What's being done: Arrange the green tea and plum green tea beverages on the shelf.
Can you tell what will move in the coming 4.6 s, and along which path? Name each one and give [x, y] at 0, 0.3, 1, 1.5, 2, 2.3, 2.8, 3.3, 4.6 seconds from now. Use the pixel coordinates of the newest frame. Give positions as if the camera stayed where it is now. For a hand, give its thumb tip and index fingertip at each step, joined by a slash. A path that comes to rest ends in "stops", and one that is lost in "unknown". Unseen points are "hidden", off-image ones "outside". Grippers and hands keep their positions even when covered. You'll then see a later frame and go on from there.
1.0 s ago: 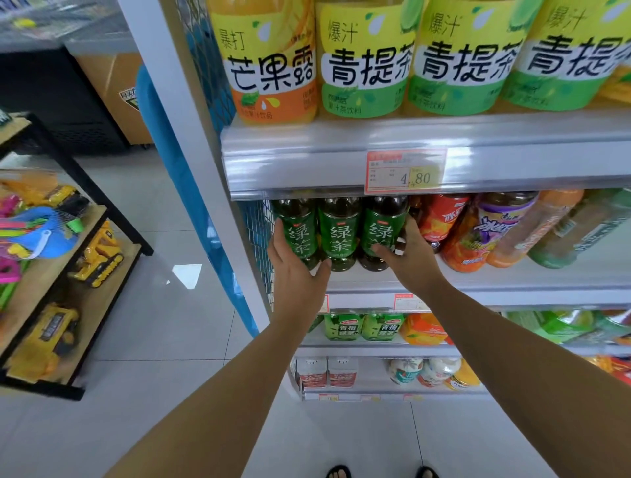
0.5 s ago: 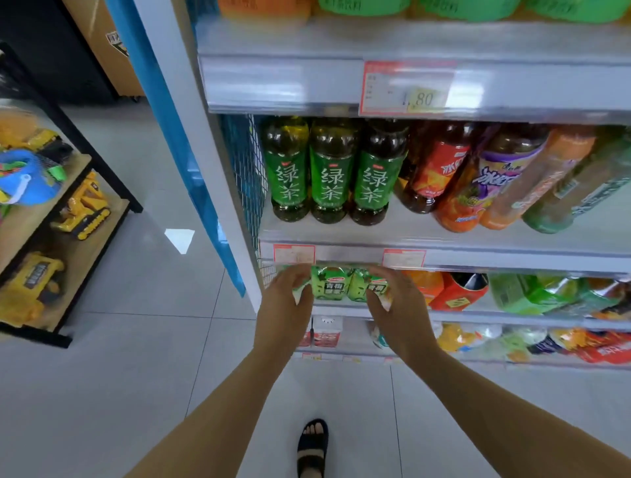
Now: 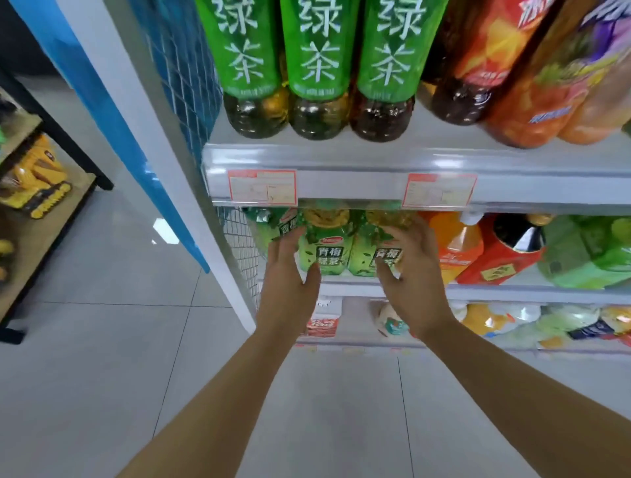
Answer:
plum green tea bottle with green cap: [271, 233] [271, 233] [271, 233] [271, 233] [271, 233] [271, 233] [282, 235] [279, 238] [277, 244]
plum green tea bottle with green cap: hidden hidden [286, 185] [286, 185] [286, 185] [286, 185] [286, 185] [286, 185] [280, 158]
left hand: [314, 261]/[304, 224] [340, 236]/[315, 196] [350, 249]/[321, 202] [340, 216]/[318, 177] [353, 202]/[349, 193] [353, 202]/[346, 204] [288, 209]/[263, 181] [294, 227]/[258, 181] [289, 231]/[257, 193]
right hand: [377, 259]/[380, 224] [363, 245]/[375, 207] [364, 249]/[386, 206] [403, 221]/[417, 190] [395, 186]/[391, 159] [406, 170]/[391, 155] [323, 245]/[342, 195] [322, 245]/[344, 193] [282, 163]/[283, 128]

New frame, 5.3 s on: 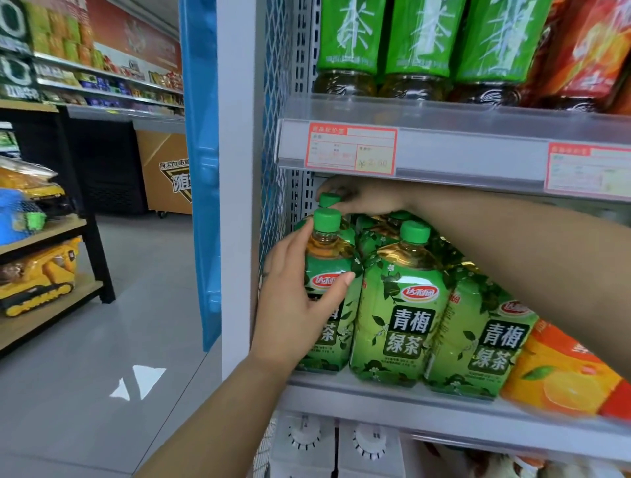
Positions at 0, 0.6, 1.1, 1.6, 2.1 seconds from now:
left hand: [349, 271]/[314, 213] [351, 271]/[315, 215] [353, 268]/[314, 215] [388, 301]/[368, 244] [380, 304]/[366, 242]
right hand: [322, 214]/[321, 202] [380, 211]/[375, 183] [390, 303]/[388, 231] [431, 358]/[463, 280] [440, 371]/[469, 281]

